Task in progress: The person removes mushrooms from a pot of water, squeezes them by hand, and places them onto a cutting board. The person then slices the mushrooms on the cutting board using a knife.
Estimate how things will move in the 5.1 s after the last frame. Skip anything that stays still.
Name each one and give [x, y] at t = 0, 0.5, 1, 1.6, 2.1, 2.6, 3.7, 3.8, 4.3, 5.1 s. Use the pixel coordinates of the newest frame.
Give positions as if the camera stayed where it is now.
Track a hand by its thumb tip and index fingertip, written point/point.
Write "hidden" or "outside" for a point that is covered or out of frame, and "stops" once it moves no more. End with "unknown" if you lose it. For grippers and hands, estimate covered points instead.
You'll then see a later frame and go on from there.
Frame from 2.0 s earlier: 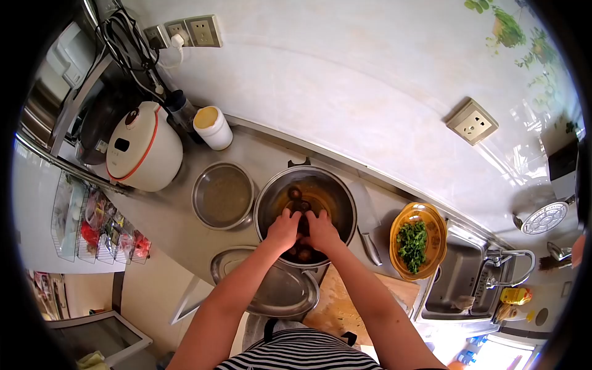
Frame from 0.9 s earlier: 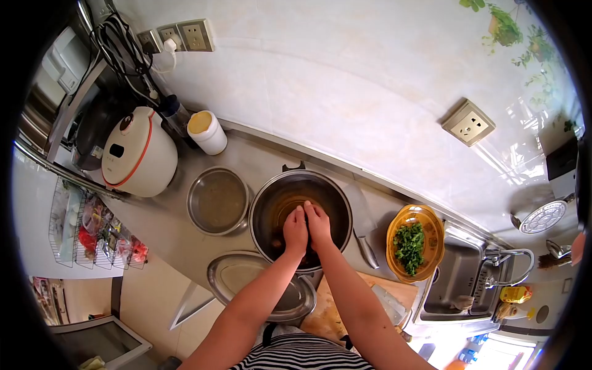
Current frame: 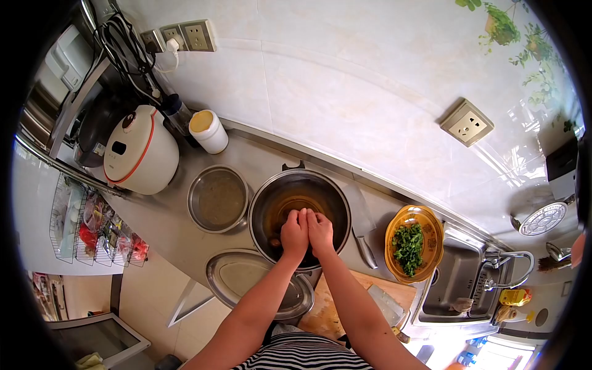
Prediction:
handful of dark brown mushrooms: [307, 227] [310, 227] [313, 226] hidden hidden hidden hidden hidden hidden [326, 256]
left hand: [304, 210]/[302, 219] [307, 211]/[304, 221] [310, 210]/[309, 215] [312, 215]/[309, 224] [320, 214]/[313, 226] [324, 215]/[315, 228] [324, 222]/[316, 233] [325, 223]/[316, 233] [322, 223]/[315, 233] [324, 238]/[321, 247]
right hand: [309, 211]/[306, 217] [315, 212]/[307, 219] [318, 212]/[309, 213] [314, 217]/[304, 218] [318, 219]/[307, 219] [319, 219]/[309, 219] [311, 231]/[304, 227] [314, 228]/[305, 224] [314, 224]/[304, 220] [333, 244]/[324, 243]

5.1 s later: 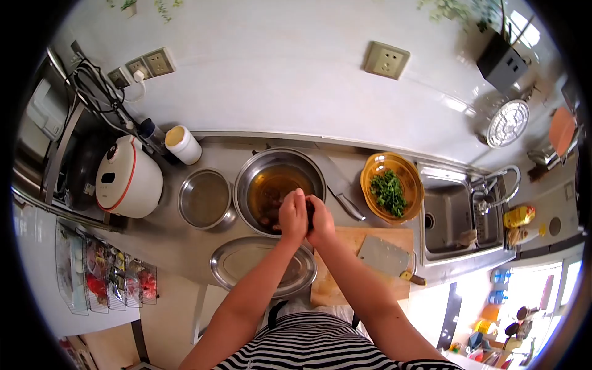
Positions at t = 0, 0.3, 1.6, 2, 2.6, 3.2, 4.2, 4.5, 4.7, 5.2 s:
handful of dark brown mushrooms: [309, 212] [349, 253] [355, 259] [357, 254] stops
handful of dark brown mushrooms: hidden hidden hidden hidden [279, 186] [278, 190] [287, 199] stops
left hand: [299, 190]/[301, 202] [342, 231]/[344, 241] [352, 254]/[348, 243] [275, 220]/[266, 199] [264, 195]/[257, 176] [269, 181]/[273, 178] [283, 185]/[282, 182] stops
right hand: [311, 198]/[303, 199] [358, 240]/[349, 239] [378, 264]/[379, 258] [314, 221]/[315, 208] [290, 196]/[297, 172] [275, 178]/[272, 173] [285, 188]/[280, 189] stops

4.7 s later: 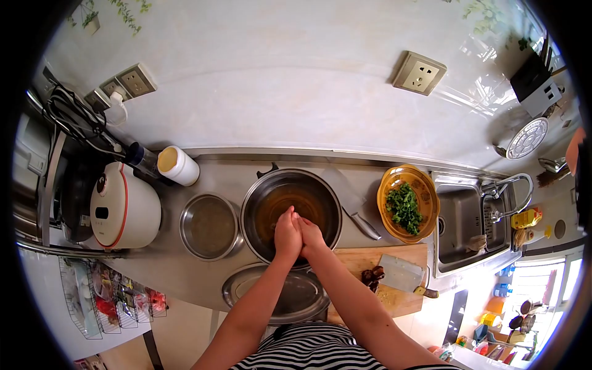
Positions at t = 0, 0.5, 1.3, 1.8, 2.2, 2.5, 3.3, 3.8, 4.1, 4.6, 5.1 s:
left hand: [294, 214]/[292, 207] [295, 216]/[292, 208] [294, 217]/[299, 216] [294, 214]/[297, 213] [296, 214]/[298, 213] [298, 217]/[300, 216] [300, 222]/[296, 212] [302, 215]/[300, 220] [302, 215]/[300, 224] [299, 215]/[299, 222] [300, 220]/[300, 227]
right hand: [297, 215]/[291, 215] [299, 214]/[292, 215] [301, 213]/[291, 219] [302, 210]/[292, 217] [302, 211]/[293, 217] [303, 215]/[294, 220] [307, 207]/[295, 211] [292, 223]/[295, 219] [291, 238]/[295, 225] [287, 233]/[291, 225] [295, 224]/[290, 225]

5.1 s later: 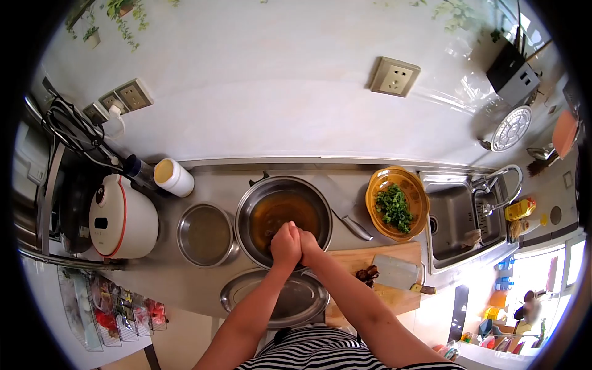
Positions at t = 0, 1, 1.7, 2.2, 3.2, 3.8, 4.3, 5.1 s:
handful of dark brown mushrooms: hidden [356, 279] [354, 280] [346, 269] stops
handful of dark brown mushrooms: hidden [290, 248] [290, 248] [283, 244] [281, 232] [287, 239] [288, 233] [297, 232]
left hand: [292, 223]/[292, 231] [347, 280]/[343, 271] [343, 282]/[346, 271] [277, 261]/[267, 233] [279, 248]/[270, 217] [279, 230]/[280, 227] [288, 222]/[284, 219] [296, 216]/[292, 224]
right hand: [288, 229]/[283, 230] [361, 275]/[357, 266] [364, 259]/[362, 255] [297, 258]/[290, 225] [290, 243]/[284, 217] [287, 228]/[285, 224] [290, 217]/[281, 219] [298, 218]/[291, 221]

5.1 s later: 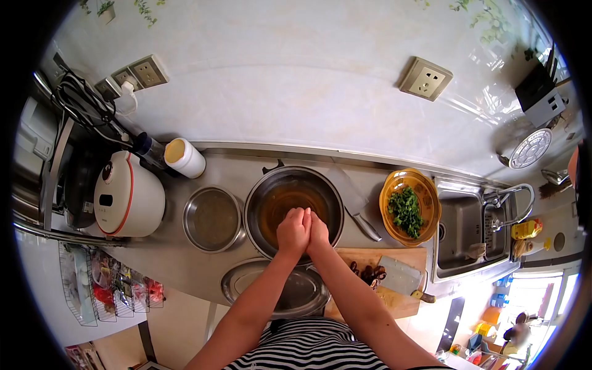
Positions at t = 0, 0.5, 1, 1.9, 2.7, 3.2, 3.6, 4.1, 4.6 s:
left hand: [308, 210]/[303, 218] [310, 214]/[306, 222] [313, 215]/[306, 224] [314, 211]/[307, 219] [322, 225]/[316, 228] [323, 225]/[317, 228] [323, 223]/[316, 230] [322, 222]/[314, 230] [297, 207]/[301, 201]
right hand: [310, 211]/[302, 213] [312, 214]/[303, 216] [314, 215]/[303, 216] [310, 211]/[299, 213] [314, 216]/[303, 216] [314, 217]/[305, 219] [317, 218]/[308, 222] [309, 220]/[301, 221] [320, 206]/[309, 209]

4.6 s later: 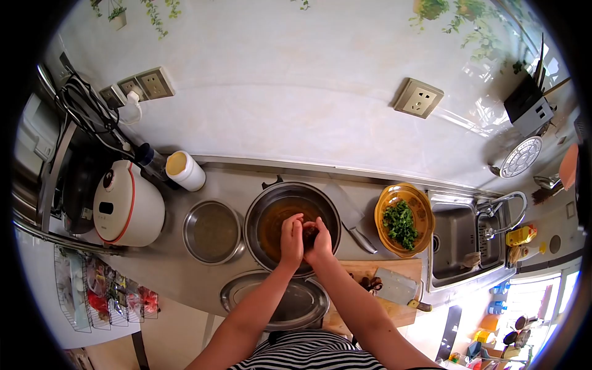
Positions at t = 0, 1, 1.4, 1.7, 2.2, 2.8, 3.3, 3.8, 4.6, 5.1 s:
handful of dark brown mushrooms: [308, 232] [311, 238] [317, 230] hidden hidden hidden [327, 233] hidden hidden hidden
left hand: [296, 220]/[300, 215] [294, 228]/[307, 225] [306, 215]/[317, 217] [301, 219]/[309, 221] [301, 225]/[309, 227] [304, 229]/[310, 230] [311, 218]/[324, 222] [353, 234]/[341, 234] [350, 220]/[342, 232] [336, 220]/[333, 234]
right hand: [318, 220]/[307, 223] [305, 230]/[304, 222] [308, 218]/[315, 220] [300, 221]/[308, 225] [300, 225]/[306, 231] [301, 229]/[306, 236] [327, 218]/[326, 222] [350, 217]/[337, 221] [343, 216]/[325, 231] [347, 217]/[328, 232]

